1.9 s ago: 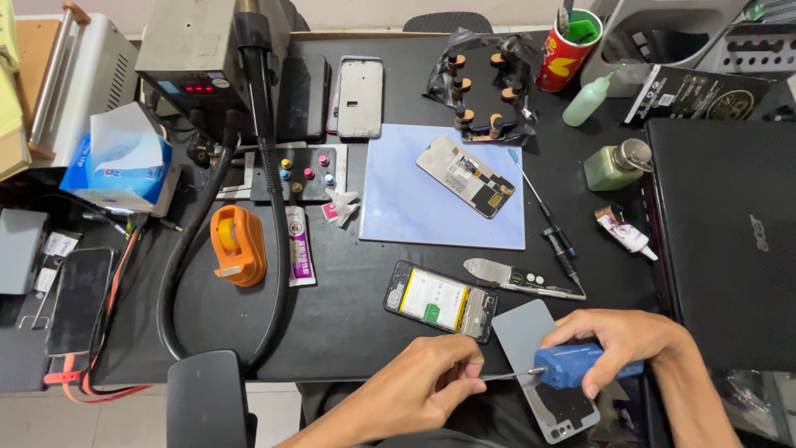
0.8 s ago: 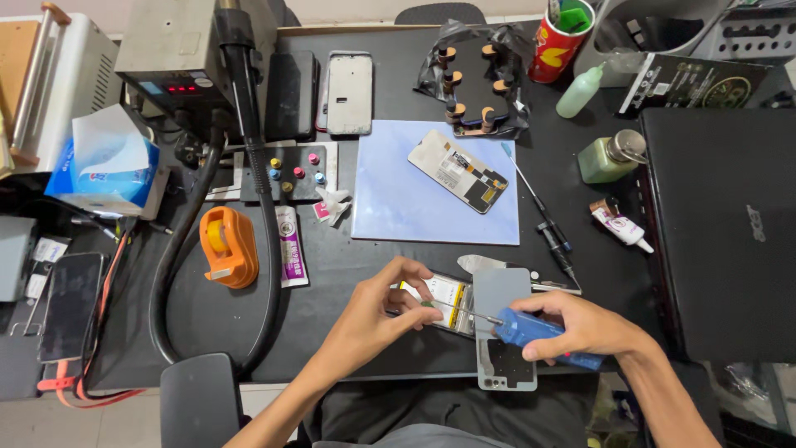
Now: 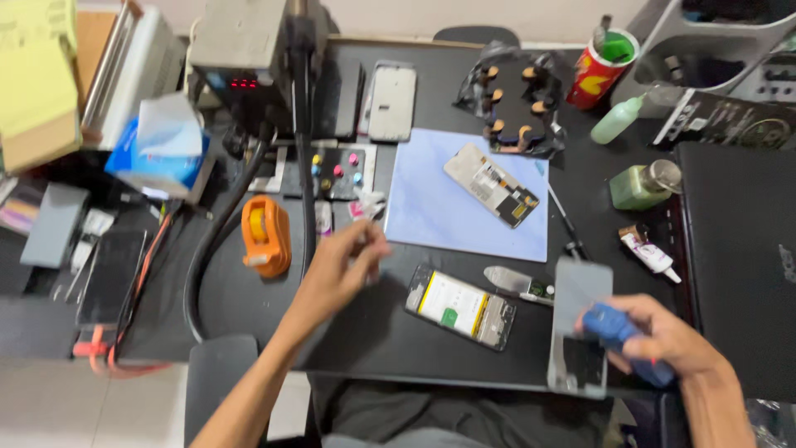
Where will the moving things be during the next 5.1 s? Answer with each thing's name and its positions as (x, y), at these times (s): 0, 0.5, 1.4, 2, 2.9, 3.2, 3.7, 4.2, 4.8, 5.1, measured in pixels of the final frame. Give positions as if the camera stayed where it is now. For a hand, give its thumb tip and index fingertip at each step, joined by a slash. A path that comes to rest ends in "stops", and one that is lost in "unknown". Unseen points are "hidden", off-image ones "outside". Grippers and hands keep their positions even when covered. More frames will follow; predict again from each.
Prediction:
blue rotary glue remover tool: (624, 340) (579, 337) (507, 308) (515, 319) (511, 323) (508, 327) (510, 328) (509, 335) stops
gray phone back cover: (581, 327) (535, 323) (374, 237) (384, 243) stops
left hand: (389, 255)/(387, 255) (392, 236)/(386, 237) (393, 255)/(392, 243) (408, 266)/(410, 219) (408, 269)/(411, 225) (408, 269)/(410, 224) stops
right hand: (623, 348)/(577, 324) (577, 345)/(535, 323) (490, 322)/(494, 283) (497, 330)/(511, 296) (493, 338)/(505, 302) (492, 343)/(504, 305) (494, 344)/(505, 306) (494, 350)/(504, 307) stops

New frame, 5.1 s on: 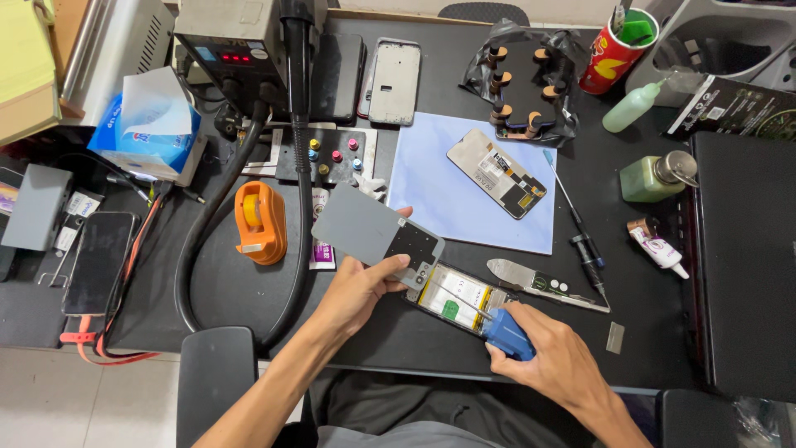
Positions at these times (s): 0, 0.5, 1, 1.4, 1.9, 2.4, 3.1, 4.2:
blue rotary glue remover tool: (507, 335) (508, 336) (508, 335) (497, 345) (485, 349) (472, 368) stops
gray phone back cover: (377, 238) (379, 238) (377, 237) (371, 241) (370, 246) (371, 252) stops
left hand: (408, 260)/(406, 211) (408, 263)/(408, 213) (408, 260)/(405, 212) (406, 255)/(394, 211) (404, 256)/(390, 214) (405, 256)/(389, 216) (402, 258)/(381, 216) (405, 258)/(389, 216)
right hand: (493, 350)/(504, 306) (493, 351)/(506, 309) (491, 349)/(503, 308) (476, 356)/(493, 318) (466, 360)/(480, 333) (455, 354)/(451, 343) stops

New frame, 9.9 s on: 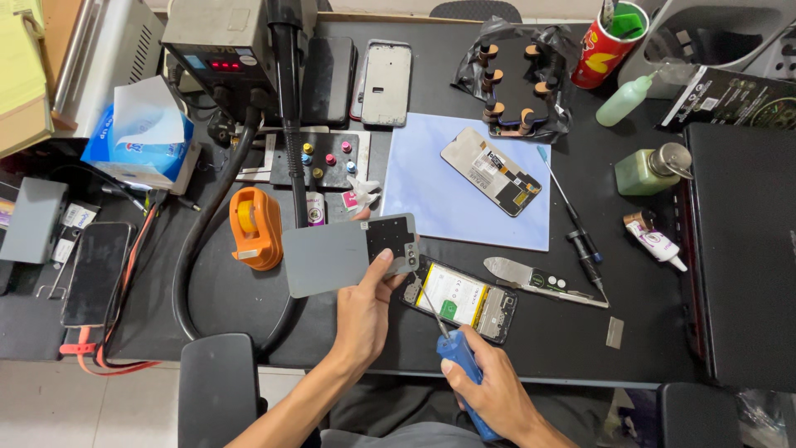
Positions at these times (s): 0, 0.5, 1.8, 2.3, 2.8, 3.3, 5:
gray phone back cover: (351, 255) (349, 256) (359, 258) (354, 255) (359, 256) (361, 257) (424, 190)
phone body with exposed battery: (460, 300) (460, 300) (460, 300) (460, 300) (460, 300) (460, 300) (488, 309)
left hand: (388, 254)/(367, 213) (387, 253)/(366, 212) (395, 257)/(374, 217) (386, 253)/(369, 215) (391, 254)/(375, 215) (394, 256)/(378, 216) (472, 335)/(487, 282)

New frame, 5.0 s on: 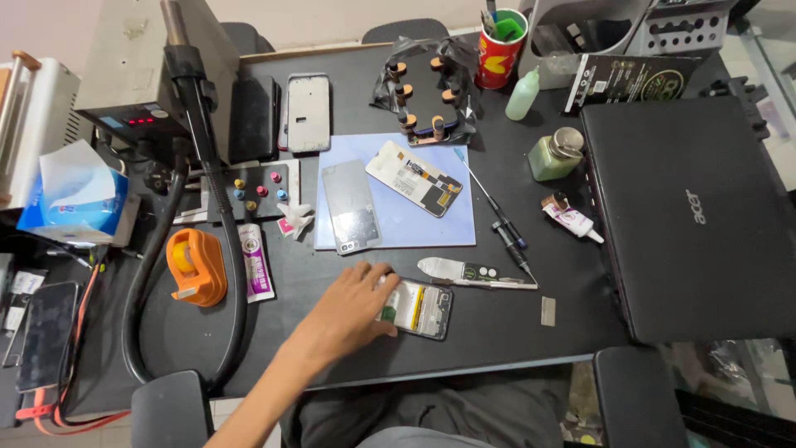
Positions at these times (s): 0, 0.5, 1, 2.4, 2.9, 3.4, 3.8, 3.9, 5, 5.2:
blue rotary glue remover tool: hidden hidden hidden (398, 308) (366, 284) (344, 291) (310, 279) stops
phone body with exposed battery: (403, 306) (398, 308) (392, 300) (362, 285) (350, 287) (342, 318) (348, 331) (352, 334) (359, 301) (346, 258)
slim silver craft knife: (488, 284) (488, 284) (488, 284) (488, 284) (488, 284) (488, 284) (421, 263) (413, 262) hidden hidden
left hand: (389, 333)/(396, 281) (389, 337)/(406, 281) (389, 295)/(399, 279) (370, 271)/(385, 271) (356, 274)/(368, 262) (351, 311)/(374, 298) (361, 328)/(384, 318) (364, 331)/(386, 320) (339, 290)/(354, 290) (303, 251)/(318, 242)

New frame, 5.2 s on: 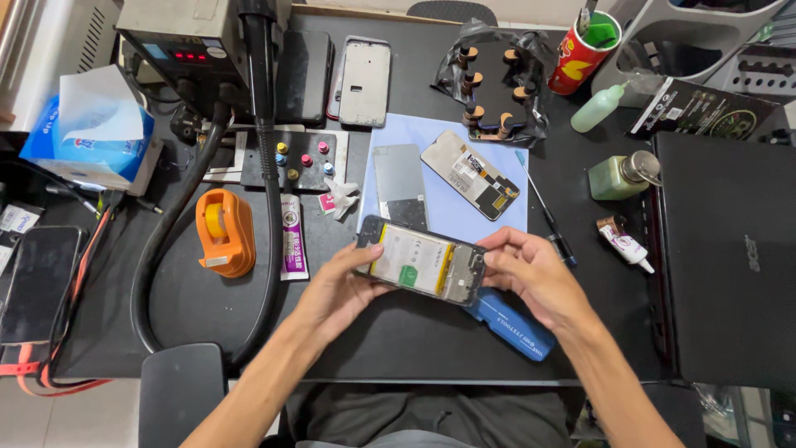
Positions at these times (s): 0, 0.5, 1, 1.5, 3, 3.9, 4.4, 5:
phone body with exposed battery: (419, 261) (387, 260) (396, 269) (399, 271) (392, 267) (402, 277) (397, 273) (408, 274)
left hand: (377, 247)/(387, 237) (406, 279)/(384, 213) (420, 289)/(397, 220) (421, 291)/(400, 225) (413, 283)/(386, 220) (426, 294)/(399, 231) (415, 286)/(388, 224) (423, 289)/(398, 222)
right hand: (490, 254)/(481, 248) (461, 280)/(450, 272) (461, 289)/(455, 273) (461, 290)/(460, 277) (463, 286)/(464, 275) (460, 294)/(475, 289) (478, 278)/(488, 273) (491, 294)/(478, 289)

